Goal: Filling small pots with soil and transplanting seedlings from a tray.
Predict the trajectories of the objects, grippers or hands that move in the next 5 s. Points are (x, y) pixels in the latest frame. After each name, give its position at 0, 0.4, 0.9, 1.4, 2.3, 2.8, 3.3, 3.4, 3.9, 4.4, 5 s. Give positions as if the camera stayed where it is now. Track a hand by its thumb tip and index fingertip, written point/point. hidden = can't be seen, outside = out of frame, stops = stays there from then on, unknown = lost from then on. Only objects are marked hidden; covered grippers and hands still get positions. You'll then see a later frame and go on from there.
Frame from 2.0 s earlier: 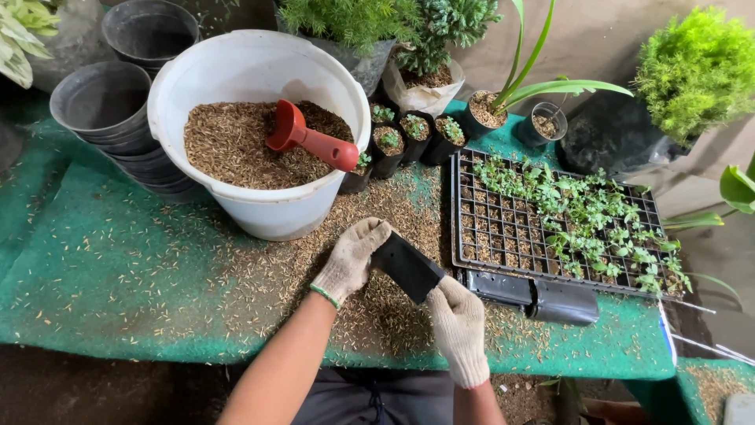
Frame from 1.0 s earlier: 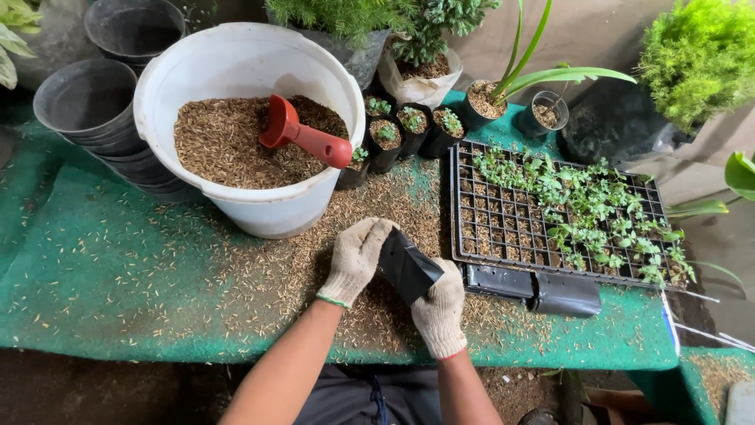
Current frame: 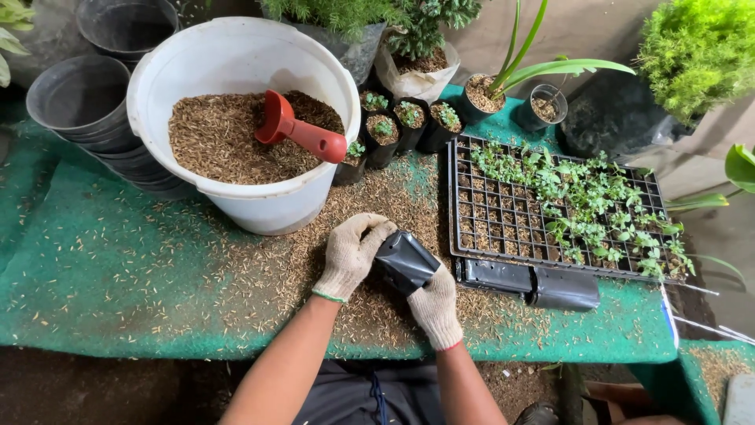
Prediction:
black plastic nursery bag: (407, 261) (409, 262) (405, 257) (409, 257) (408, 246) (406, 256) (407, 260) (408, 262) (413, 243) (390, 234) (372, 236)
left hand: (389, 221)/(391, 221) (389, 221)/(393, 222) (384, 218)/(391, 220) (382, 214)/(396, 215) (371, 210)/(381, 212) (386, 217)/(388, 212) (383, 222)/(383, 209) (383, 223)/(384, 209) (396, 224)/(365, 185) (389, 254)/(396, 217) (378, 236)/(373, 216)
right hand: (388, 268)/(407, 257) (384, 268)/(403, 252) (399, 260)/(410, 251) (398, 264)/(402, 259) (443, 261)/(425, 250) (401, 260)/(438, 230) (413, 265)/(423, 245) (405, 260)/(419, 240) (422, 253)/(432, 247) (404, 233)/(397, 231) (381, 245)/(377, 228)

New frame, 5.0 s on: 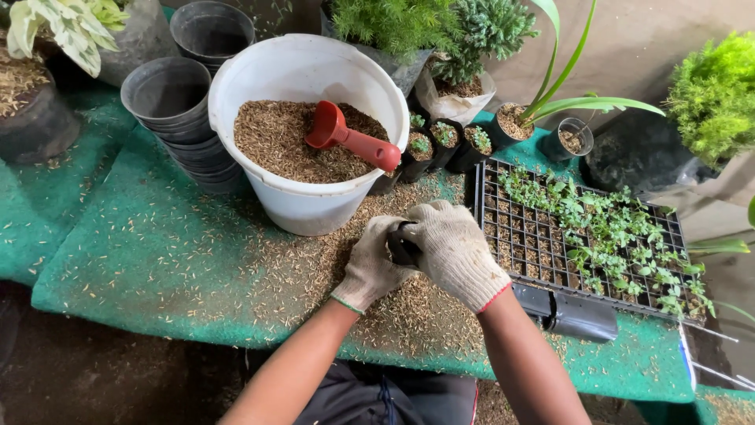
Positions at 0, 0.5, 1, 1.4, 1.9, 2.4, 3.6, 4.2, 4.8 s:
black plastic nursery bag: (402, 244) (401, 240) (398, 237) (399, 233) (399, 234) (392, 232) (403, 232) (402, 233) (408, 229)
red plastic scoop: (343, 135) (343, 135) (343, 135) (343, 135) (343, 135) (343, 130) (330, 114) (319, 147) (310, 148)
left hand: (408, 244)/(406, 225) (416, 252)/(412, 231) (407, 242)/(403, 240) (405, 219)/(388, 233) (392, 225)/(381, 235) (389, 225)/(383, 231) (413, 258)/(403, 241) (399, 238)/(400, 234) (401, 230)/(389, 247)
right hand: (409, 254)/(407, 237) (406, 250)/(405, 241) (407, 240)/(396, 230) (463, 229)/(462, 207) (455, 230)/(473, 204) (371, 148)/(368, 115) (354, 118)/(371, 108) (340, 155)/(363, 150) (319, 163)/(339, 146)

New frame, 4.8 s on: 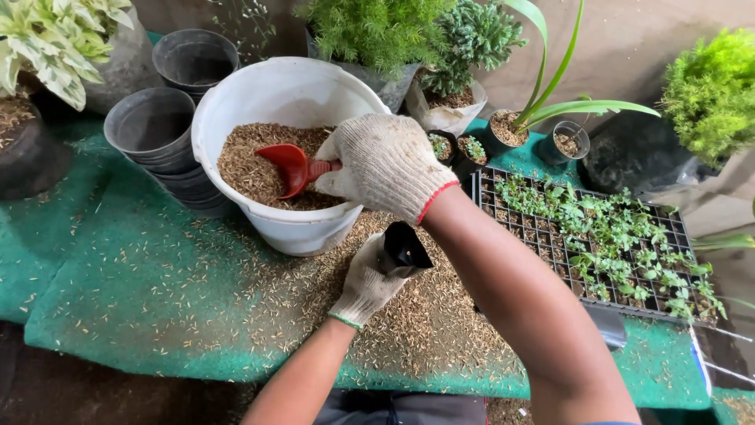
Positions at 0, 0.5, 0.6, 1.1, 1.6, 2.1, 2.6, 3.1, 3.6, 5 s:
black plastic nursery bag: (405, 247) (404, 246) (403, 245) (401, 243) (399, 244) (402, 245) (398, 246) (402, 252) (398, 253) (390, 255)
red plastic scoop: (302, 169) (306, 163) (309, 156) (383, 140) (388, 149) (440, 183) (479, 248) (467, 250) (446, 243) (432, 257)
left hand: (398, 249)/(387, 266) (398, 254)/(388, 268) (396, 245)/(392, 255) (417, 250)/(403, 248) (397, 244)/(385, 247) (396, 227)/(390, 231) (417, 265)/(411, 233) (422, 276)/(410, 234) (431, 274)/(422, 249) (423, 266)/(408, 239)
right hand: (309, 187)/(329, 168) (318, 173)/(315, 157) (326, 171)/(324, 152) (415, 190)/(421, 152) (418, 195)/(424, 166) (469, 230)/(471, 197) (515, 283)/(512, 269) (504, 277)/(495, 262) (490, 257)/(480, 251) (478, 272)/(472, 254)

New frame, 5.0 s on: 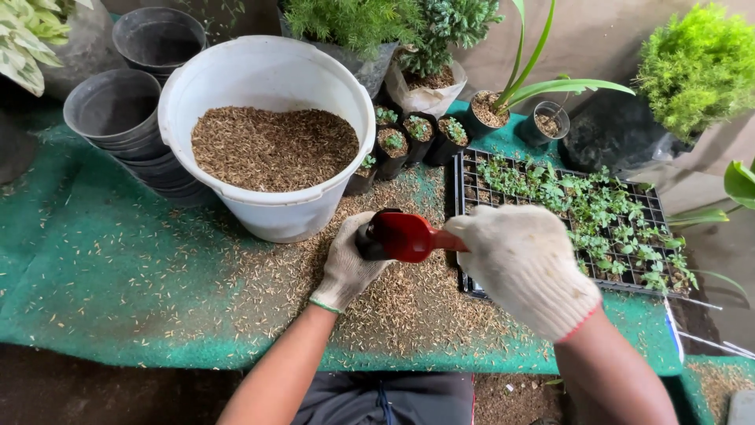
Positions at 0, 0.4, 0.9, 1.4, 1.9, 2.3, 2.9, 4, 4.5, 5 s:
black plastic nursery bag: (374, 237) (387, 240) (391, 247) (396, 234) (385, 235) (378, 248) (390, 232) (398, 245) (389, 235) (409, 263)
red plastic scoop: (415, 237) (473, 209) (426, 182) (473, 166) (499, 185) (392, 218) (421, 193) (454, 156) (422, 167) (413, 170)
left hand: (407, 247)/(391, 220) (403, 251)/(382, 219) (415, 246)/(397, 216) (421, 273)/(391, 207) (395, 255)/(380, 214) (397, 264)/(392, 233) (416, 265)/(398, 239) (409, 256)/(390, 220) (409, 241)/(391, 219) (416, 281)/(402, 216)
right hand: (459, 249)/(453, 232) (468, 261)/(480, 262) (407, 245)/(421, 245) (412, 225)/(419, 230) (418, 224)/(431, 232) (393, 257)/(404, 244) (401, 249)/(416, 236) (417, 222)/(440, 211) (409, 240)/(434, 234) (424, 239)/(427, 228)

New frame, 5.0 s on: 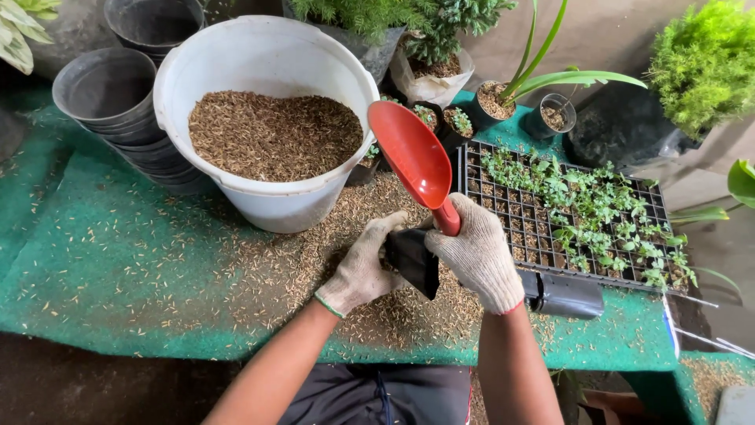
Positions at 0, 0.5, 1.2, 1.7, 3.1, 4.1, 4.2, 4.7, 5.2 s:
black plastic nursery bag: (412, 260) (403, 247) (382, 244) (382, 245) (392, 240) (381, 228) (381, 229) (379, 227) (375, 232)
red plastic scoop: (418, 164) (446, 158) (417, 168) (400, 215) (430, 222) (448, 221) (452, 214) (332, 92) (309, 104)
left hand: (417, 277)/(404, 212) (414, 260)/(410, 221) (414, 255)/(395, 220) (412, 254)/(394, 218) (396, 261)/(387, 224) (384, 246)/(377, 216) (379, 236)/(374, 216) (393, 245)/(369, 209) (371, 224)/(373, 209)
right hand: (427, 236)/(430, 224) (426, 230)/(434, 217) (388, 244)/(400, 241) (421, 271)/(424, 256) (418, 274)/(429, 263) (430, 273)/(440, 259) (439, 265)/(443, 254) (391, 125)/(391, 109) (329, 132)/(348, 98)

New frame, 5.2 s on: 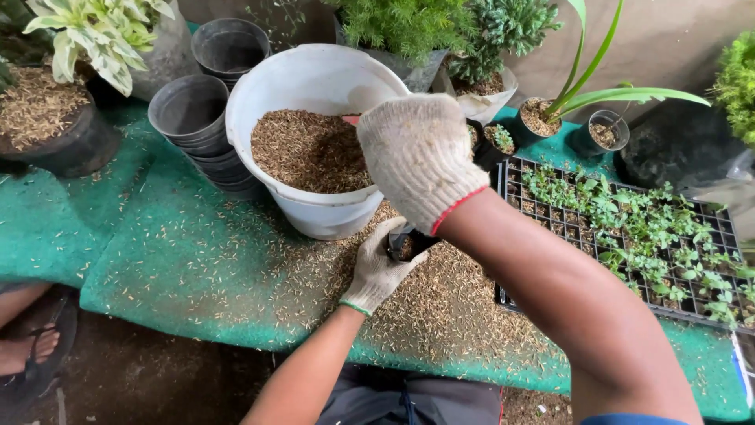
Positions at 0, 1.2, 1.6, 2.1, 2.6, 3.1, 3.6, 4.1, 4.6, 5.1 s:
red plastic scoop: (352, 120) (328, 136) (333, 158) (326, 161) (353, 134) (410, 133) (437, 141) (498, 258) (483, 260) (471, 254)
left hand: (404, 235)/(406, 221) (424, 255)/(407, 224) (425, 256)/(410, 224) (428, 254)/(403, 217) (424, 257)/(399, 218) (421, 255)/(402, 222) (428, 257)/(406, 223) (389, 222)/(396, 223) stops
right hand: (369, 147)/(388, 116) (378, 142)/(381, 130) (374, 173)/(383, 174) (339, 175)/(359, 184) (381, 157)/(383, 136) (440, 180)/(453, 154) (460, 202)/(471, 166) (523, 313)/(533, 278) (514, 310)/(523, 275) (502, 295)/(504, 275)

